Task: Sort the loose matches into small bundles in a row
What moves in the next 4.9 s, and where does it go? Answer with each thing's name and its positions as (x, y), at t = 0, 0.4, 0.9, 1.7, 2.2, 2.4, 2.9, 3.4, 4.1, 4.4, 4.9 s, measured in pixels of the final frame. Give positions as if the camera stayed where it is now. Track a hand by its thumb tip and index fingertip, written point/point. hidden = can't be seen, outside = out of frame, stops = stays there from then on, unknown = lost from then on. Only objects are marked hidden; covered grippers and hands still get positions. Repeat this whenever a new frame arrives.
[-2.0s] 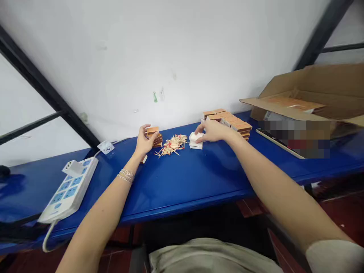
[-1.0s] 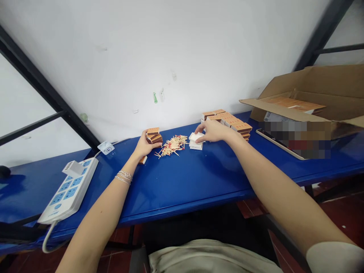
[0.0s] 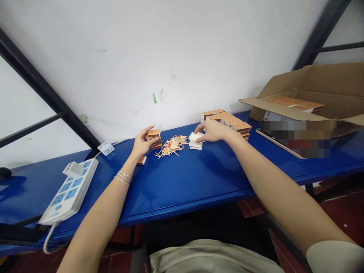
orange matchbox sleeve: (142, 160) (142, 160) (142, 160) (142, 160) (143, 159) (149, 154) (167, 142) (169, 138) (168, 140) (167, 140) (164, 139)
white matchbox tray: hidden hidden hidden (145, 160) (146, 162) (151, 158) (170, 142) (174, 139) stops
left hand: (159, 138)/(155, 126) (159, 137)/(154, 129) (159, 138)/(152, 129) (153, 150)/(148, 134) (149, 159)/(141, 155) (153, 156)/(149, 149) (169, 142)/(165, 137) (166, 138)/(162, 139) (167, 139)/(161, 140) (166, 138)/(163, 140) (164, 137)/(160, 140)
right hand: (196, 142)/(195, 134) (196, 142)/(195, 135) (196, 143)/(195, 135) (196, 142)/(195, 135) (200, 142)/(196, 137) (200, 142)/(199, 138) (169, 155)/(166, 138) (168, 147)/(170, 129) (170, 140)/(173, 139) (170, 140)/(173, 139) (174, 140)/(177, 138)

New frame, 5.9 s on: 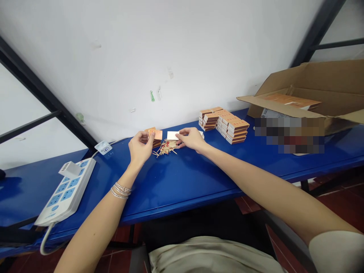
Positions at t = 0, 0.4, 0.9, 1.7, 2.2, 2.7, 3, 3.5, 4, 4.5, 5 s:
orange matchbox sleeve: (156, 135) (156, 134) (156, 134) (156, 134) (156, 134) (155, 132) (145, 125) (147, 124) (148, 127) stops
left hand: (155, 133)/(152, 137) (154, 132)/(151, 137) (154, 132)/(151, 137) (153, 131)/(151, 136) (154, 132)/(152, 136) (153, 131)/(150, 135) (143, 126)/(136, 122) (146, 129)/(142, 124) (149, 130)/(145, 126) (165, 135)/(164, 131) (165, 134)/(167, 134)
right hand: (174, 135)/(177, 135) (174, 132)/(177, 132) (176, 131)/(178, 131) (172, 141)/(175, 139) (174, 140)/(173, 138) (176, 140)/(175, 141) (175, 139)/(176, 140) (175, 140)/(176, 140) (175, 139)/(176, 139) (174, 141)/(175, 144) (167, 147)/(168, 146)

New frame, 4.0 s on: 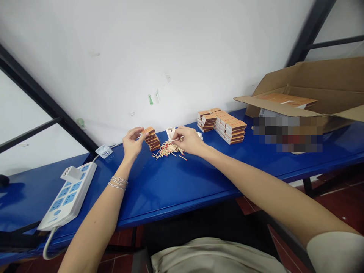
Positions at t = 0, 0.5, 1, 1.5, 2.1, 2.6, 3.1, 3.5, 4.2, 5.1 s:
white matchbox tray: (171, 134) (168, 137) (165, 140) (164, 139) (165, 141) (165, 141) (169, 137) (169, 141) stops
white matchbox tray: hidden (195, 137) (195, 137) (195, 137) (195, 137) (195, 137) (195, 137) (195, 137) (186, 137) (188, 126)
left hand: (148, 133)/(144, 129) (164, 138)/(163, 134) (164, 137)/(166, 136) (164, 138)/(166, 136) (166, 140)/(168, 137) (163, 138)/(166, 136) (168, 144)/(166, 142) (170, 147)/(167, 144) (173, 150)/(169, 149) (175, 151)/(171, 152)
right hand: (174, 141)/(175, 142) (173, 143)/(173, 146) (166, 149)/(167, 148) (166, 148)/(168, 150) (166, 149)/(167, 153) (165, 147)/(167, 148) (173, 131)/(172, 132) (191, 129)/(191, 125) (190, 139)/(186, 137) (188, 127)/(189, 127)

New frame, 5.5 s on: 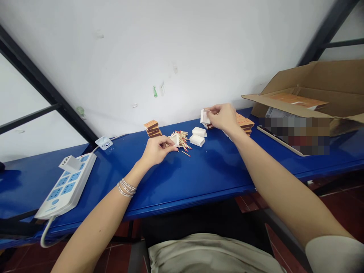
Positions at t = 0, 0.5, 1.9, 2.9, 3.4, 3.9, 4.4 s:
white matchbox tray: (205, 118) (197, 131) hidden hidden hidden hidden hidden
left hand: (179, 148)/(174, 147) (179, 146)/(176, 146) (179, 140)/(176, 132) (180, 146)/(178, 135) (178, 142)/(175, 133) (180, 145)/(177, 134) (180, 144)/(176, 135)
right hand: (206, 112)/(207, 112) (200, 128)/(195, 122) (176, 136)/(175, 135) (179, 135)/(177, 136) (176, 135)/(175, 134) (178, 133)/(177, 135) (179, 136)/(178, 136)

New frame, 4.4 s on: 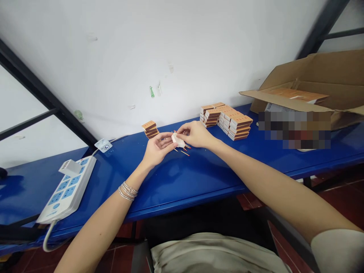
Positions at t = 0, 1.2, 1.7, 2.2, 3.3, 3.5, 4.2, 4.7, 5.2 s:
white matchbox tray: (178, 140) (176, 162) stops
left hand: (178, 144)/(174, 135) (170, 147)/(170, 150) (172, 146)/(175, 145) (171, 142)/(171, 142) (169, 144)/(171, 142) (169, 144)/(172, 142) (169, 153)/(174, 157) (170, 155)/(172, 154) (172, 156)/(172, 158)
right hand: (178, 136)/(176, 136) (175, 146)/(172, 145) (176, 142)/(173, 141) (173, 145)/(169, 141) (172, 145)/(172, 142) (172, 146)/(171, 143) (179, 151)/(178, 153) (177, 156)/(176, 157) (177, 156)/(178, 159)

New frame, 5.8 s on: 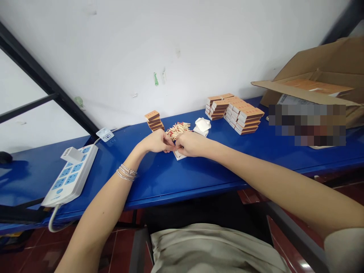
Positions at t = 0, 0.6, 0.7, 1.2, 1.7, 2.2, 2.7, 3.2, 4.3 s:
left hand: (175, 150)/(176, 151) (171, 148)/(172, 151) (172, 147)/(173, 149) (176, 139)/(176, 142) (176, 143)/(176, 143) (175, 145)/(176, 146) (170, 148)/(171, 152) (167, 149)/(176, 149) (173, 151)/(175, 152)
right hand: (179, 149)/(180, 152) (183, 148)/(180, 150) (182, 147)/(180, 149) (180, 144)/(179, 145) (179, 143)/(179, 145) (179, 144)/(178, 144) (181, 146)/(181, 150) stops

